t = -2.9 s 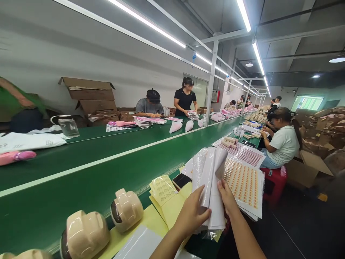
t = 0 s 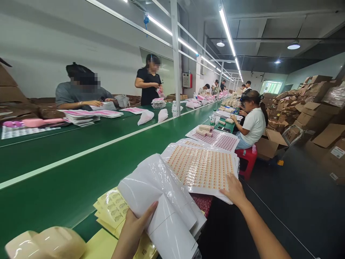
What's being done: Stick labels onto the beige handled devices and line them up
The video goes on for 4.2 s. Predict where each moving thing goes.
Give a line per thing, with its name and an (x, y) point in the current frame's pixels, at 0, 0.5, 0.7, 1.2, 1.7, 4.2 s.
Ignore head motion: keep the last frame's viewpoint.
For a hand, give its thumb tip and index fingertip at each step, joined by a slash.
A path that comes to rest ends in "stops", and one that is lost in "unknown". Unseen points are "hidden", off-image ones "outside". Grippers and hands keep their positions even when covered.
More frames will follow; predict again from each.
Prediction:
bundle of white backing sheets and clear film: (161, 205) (161, 204) (162, 204) (162, 203) (158, 200) (168, 202)
yellow backing sheets: (97, 254) (97, 254) (97, 254) (97, 254) (97, 254) outside
right hand: (223, 189)/(226, 176) (237, 185)/(236, 190) (238, 182)/(241, 193) (231, 175)/(232, 181) (150, 147)/(158, 157) outside

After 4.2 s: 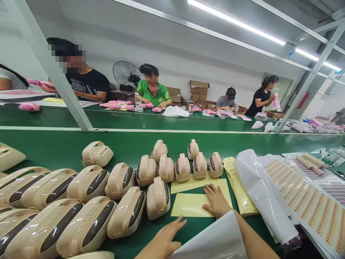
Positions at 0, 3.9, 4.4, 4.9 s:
large glossy white backing sheet: (213, 241) (204, 250) (214, 236) (221, 225)
yellow backing sheets: (198, 199) (200, 200) (314, 213) (191, 226)
right hand: (203, 208)/(203, 190) (212, 209)/(218, 208) (328, 203)/(318, 187) (196, 205)/(199, 202)

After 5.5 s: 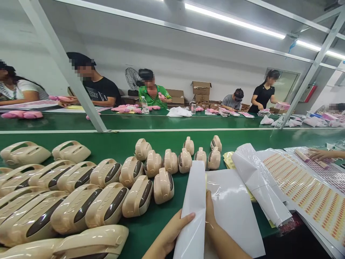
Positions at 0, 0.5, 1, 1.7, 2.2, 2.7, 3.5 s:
large glossy white backing sheet: (216, 212) (218, 210) (226, 213) (212, 215) (222, 212) (222, 210) (213, 213)
yellow backing sheets: hidden hidden hidden (219, 210) (208, 211) hidden hidden
left hand: (194, 211)/(194, 207) (200, 215)/(196, 204) unknown
right hand: (201, 192)/(199, 195) (205, 206)/(207, 197) (200, 213)/(200, 202) (221, 203)/(220, 202) (215, 206)/(212, 203) unknown

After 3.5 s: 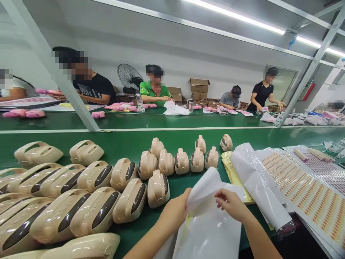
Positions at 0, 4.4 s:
right hand: (218, 197)/(215, 197) (262, 186)/(254, 182)

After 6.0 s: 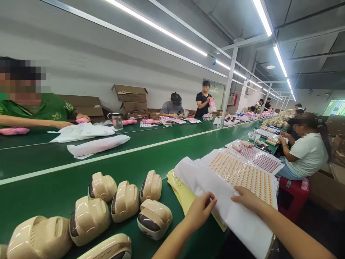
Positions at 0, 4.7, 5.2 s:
large glossy white backing sheet: (224, 204) (186, 224) (183, 225)
sheet of orange oval labels: (245, 177) hidden outside

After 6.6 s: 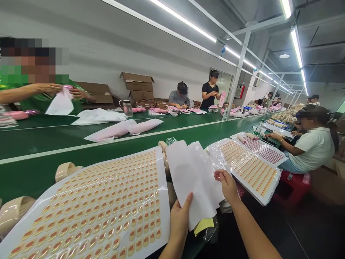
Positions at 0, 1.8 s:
large glossy white backing sheet: (189, 183) (192, 199)
sheet of orange oval labels: (102, 209) (98, 219)
left hand: (191, 193)/(191, 193) outside
right hand: (218, 174)/(211, 174) (143, 222)/(140, 229)

